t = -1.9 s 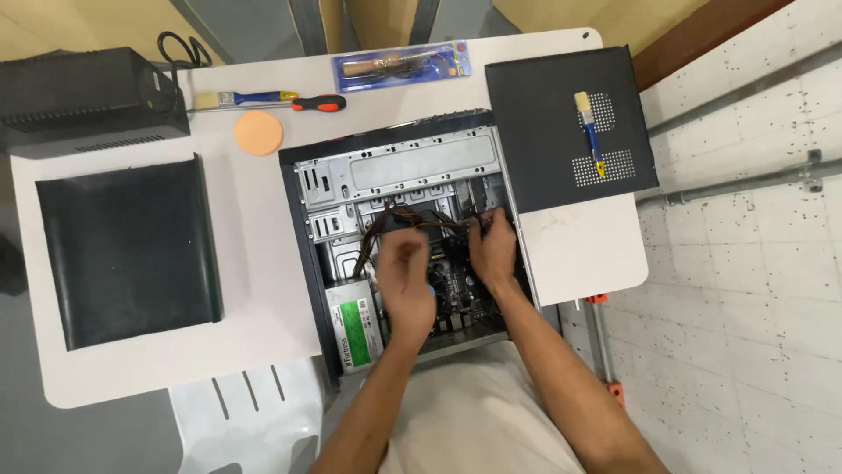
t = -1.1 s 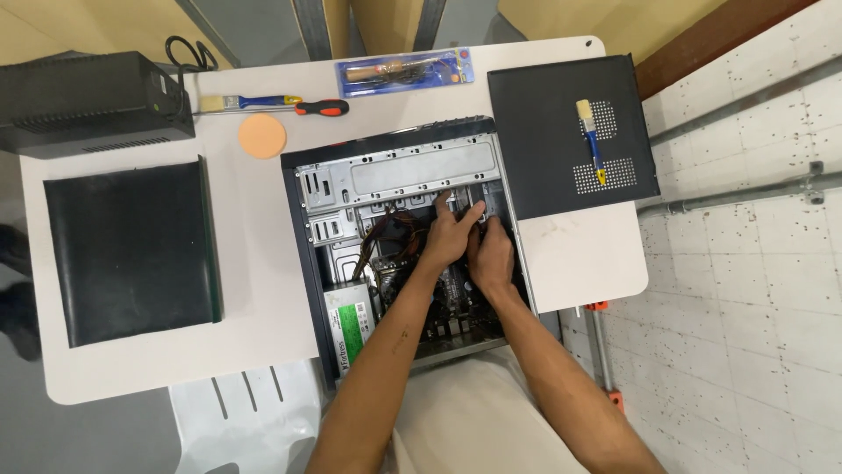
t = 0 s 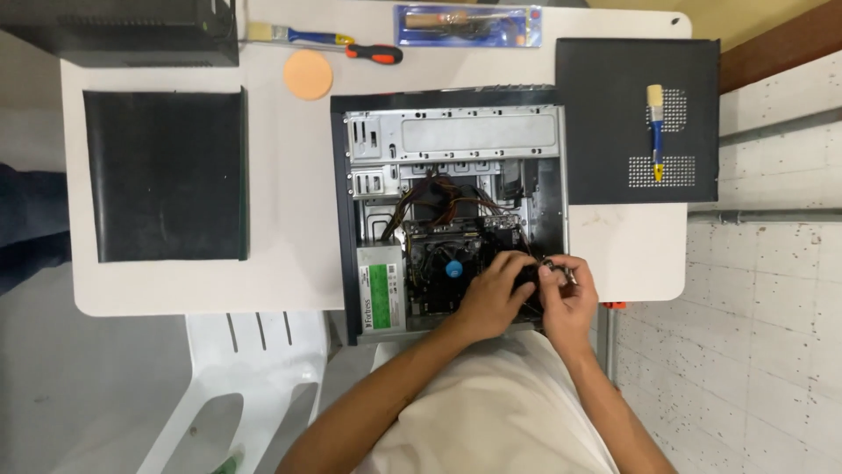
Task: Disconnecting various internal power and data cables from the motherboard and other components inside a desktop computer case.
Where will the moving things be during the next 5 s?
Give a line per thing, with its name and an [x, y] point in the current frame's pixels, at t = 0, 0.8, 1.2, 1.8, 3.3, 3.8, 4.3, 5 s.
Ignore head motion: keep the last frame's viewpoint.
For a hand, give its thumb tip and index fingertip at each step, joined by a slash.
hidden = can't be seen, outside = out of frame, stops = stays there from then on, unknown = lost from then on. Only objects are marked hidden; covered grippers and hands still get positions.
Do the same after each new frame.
black coiled SATA data cable: [542, 270] [515, 301] [507, 273] [505, 274] hidden hidden hidden hidden
left hand: [530, 284]/[535, 264] [513, 316]/[507, 307] [516, 320]/[518, 308] [515, 322]/[517, 309] [517, 323]/[520, 308] [518, 325]/[521, 308] [520, 318]/[516, 308] [515, 312]/[511, 308]
right hand: [546, 267]/[547, 262] [497, 245]/[496, 241] [493, 244]/[491, 227] [484, 245]/[480, 223] [476, 224]/[488, 225] [479, 225]/[491, 226] stops

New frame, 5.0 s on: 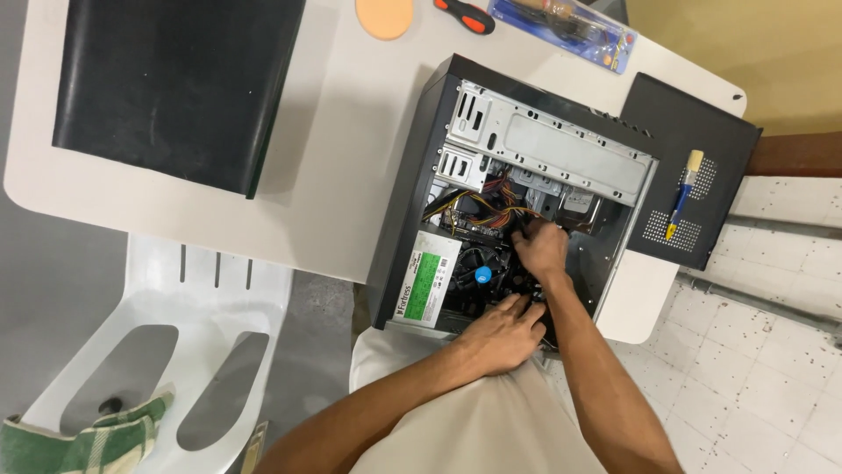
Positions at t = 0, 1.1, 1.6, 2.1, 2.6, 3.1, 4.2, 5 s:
black coiled SATA data cable: hidden hidden hidden hidden hidden hidden [556, 310] [533, 299]
left hand: [541, 337]/[533, 330] [549, 342]/[540, 328] [544, 339]/[533, 326] [543, 339]/[531, 326] [542, 336]/[530, 324] [542, 336]/[529, 323] [577, 372]/[580, 369] [525, 344]/[523, 341]
right hand: [517, 234]/[525, 235] [519, 243]/[528, 244] [518, 243]/[526, 246] [518, 239]/[524, 246] [519, 240]/[524, 241] [523, 239]/[525, 242] [541, 257]/[529, 252] [525, 242]/[534, 242]

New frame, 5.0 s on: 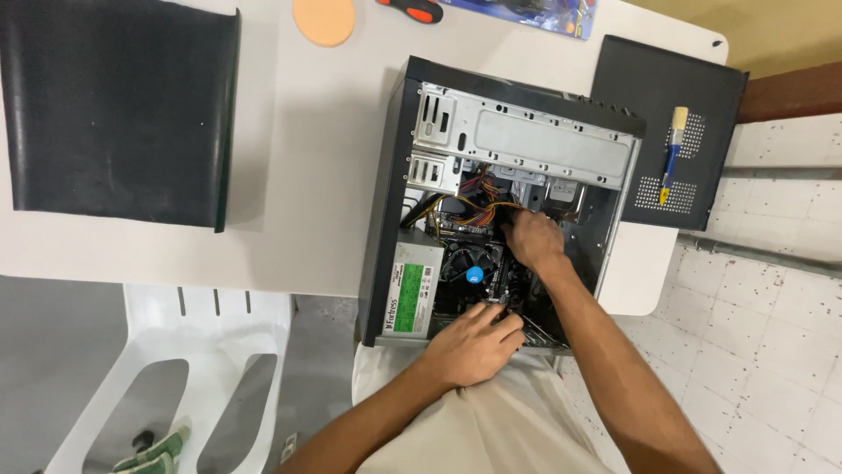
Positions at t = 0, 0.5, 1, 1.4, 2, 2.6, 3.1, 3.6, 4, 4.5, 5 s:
black coiled SATA data cable: [522, 290] [518, 289] [515, 285] [536, 284] [637, 456] outside outside outside [528, 441] [233, 288] [219, 178]
left hand: [516, 341]/[514, 337] [516, 339]/[517, 336] [512, 336]/[513, 334] [518, 355]/[521, 355] [541, 464]/[541, 462] outside [604, 415]/[623, 410] [551, 376]/[570, 398] [378, 310]/[410, 336] [89, 196]/[134, 190] [219, 137]/[233, 121]
right hand: [510, 230]/[520, 228] [504, 235]/[509, 229] [500, 236]/[505, 229] [547, 243]/[550, 227] [651, 400]/[677, 390] [798, 447]/[841, 426] outside [636, 452]/[624, 418] [553, 447]/[544, 457] [310, 328]/[306, 353] [287, 248]/[275, 262]

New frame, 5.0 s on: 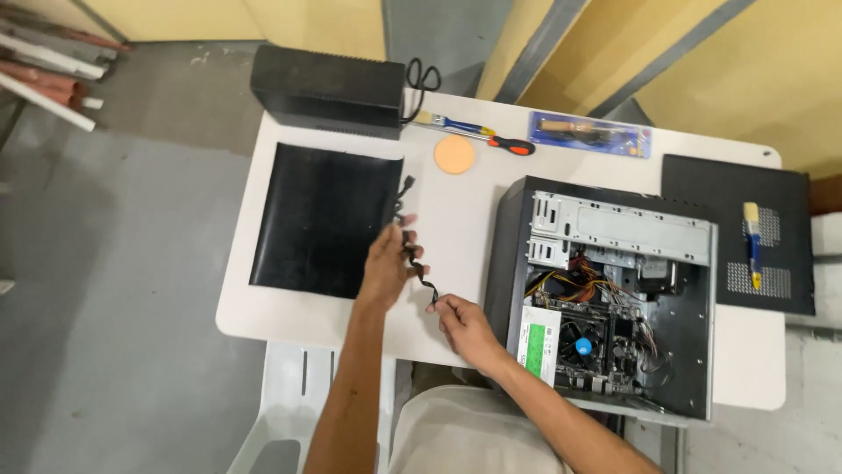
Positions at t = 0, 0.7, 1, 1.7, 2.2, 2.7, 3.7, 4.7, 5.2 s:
black coiled SATA data cable: [409, 252] [450, 242] [455, 222] [484, 197] [695, 247] [742, 226] [746, 233] stops
multicolored power cable bundle: [575, 279] [575, 279] [575, 279] [575, 279] [575, 279] [575, 279] [575, 279] [569, 269] [545, 263]
left hand: [403, 230]/[409, 220] [438, 190]/[442, 192] [452, 192]/[445, 184] [494, 185]/[487, 158] [714, 226]/[699, 195] [623, 263]/[622, 253] [572, 327]/[582, 321] [672, 288]/[660, 276] [696, 279]/[637, 272]
right hand: [441, 304]/[430, 315] [456, 275]/[442, 274] [454, 251]/[440, 249] [454, 265]/[469, 248] [695, 257]/[710, 234] [737, 232]/[756, 212] [723, 355]/[723, 340] [676, 354]/[692, 332] [631, 295]/[635, 296]

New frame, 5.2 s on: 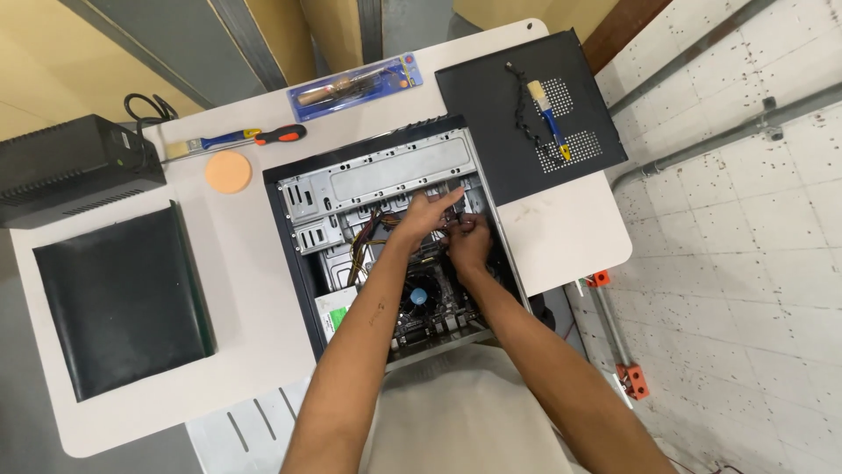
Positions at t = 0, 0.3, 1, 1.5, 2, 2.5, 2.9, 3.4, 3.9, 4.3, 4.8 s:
left hand: [465, 189]/[437, 202] [465, 188]/[422, 197] [464, 186]/[417, 196] [467, 184]/[419, 194] [422, 263]/[429, 250] [382, 337]/[386, 328] [360, 327]/[365, 318] [358, 326]/[363, 319] [358, 326]/[363, 319] [343, 306]/[337, 294] [340, 300]/[335, 290]
right hand: [451, 223]/[458, 220] [459, 224]/[462, 225] [457, 226]/[465, 230] [454, 233]/[459, 231] [445, 258]/[452, 252] [438, 246]/[441, 231] [394, 231]/[387, 221] [389, 238]/[376, 204] [411, 245]/[390, 220] [455, 277]/[442, 260] [463, 251]/[446, 237]

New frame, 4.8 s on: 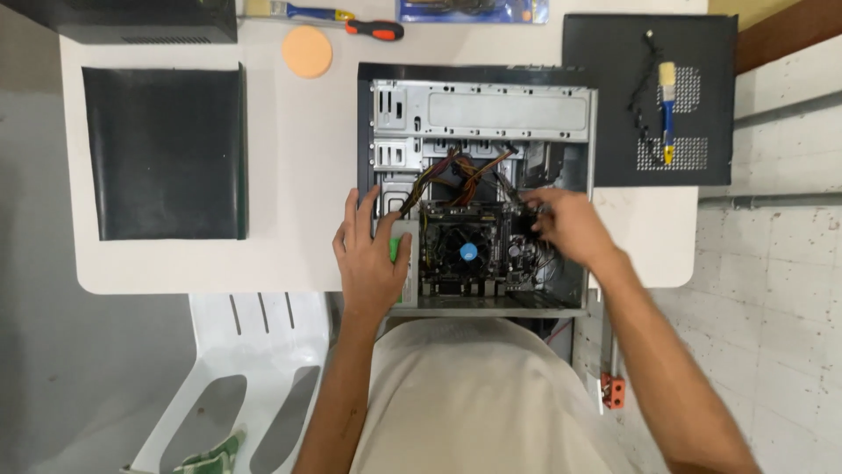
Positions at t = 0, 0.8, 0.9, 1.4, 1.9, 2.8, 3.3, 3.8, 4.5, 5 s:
right hand: [541, 221]/[526, 200] [563, 209]/[548, 192] [560, 208]/[548, 191] [464, 209]/[465, 202] [452, 202]/[454, 205] [456, 205]/[460, 210] [453, 207]/[457, 203] [456, 202]/[460, 208] [466, 206]/[468, 202] [475, 197]/[475, 191]

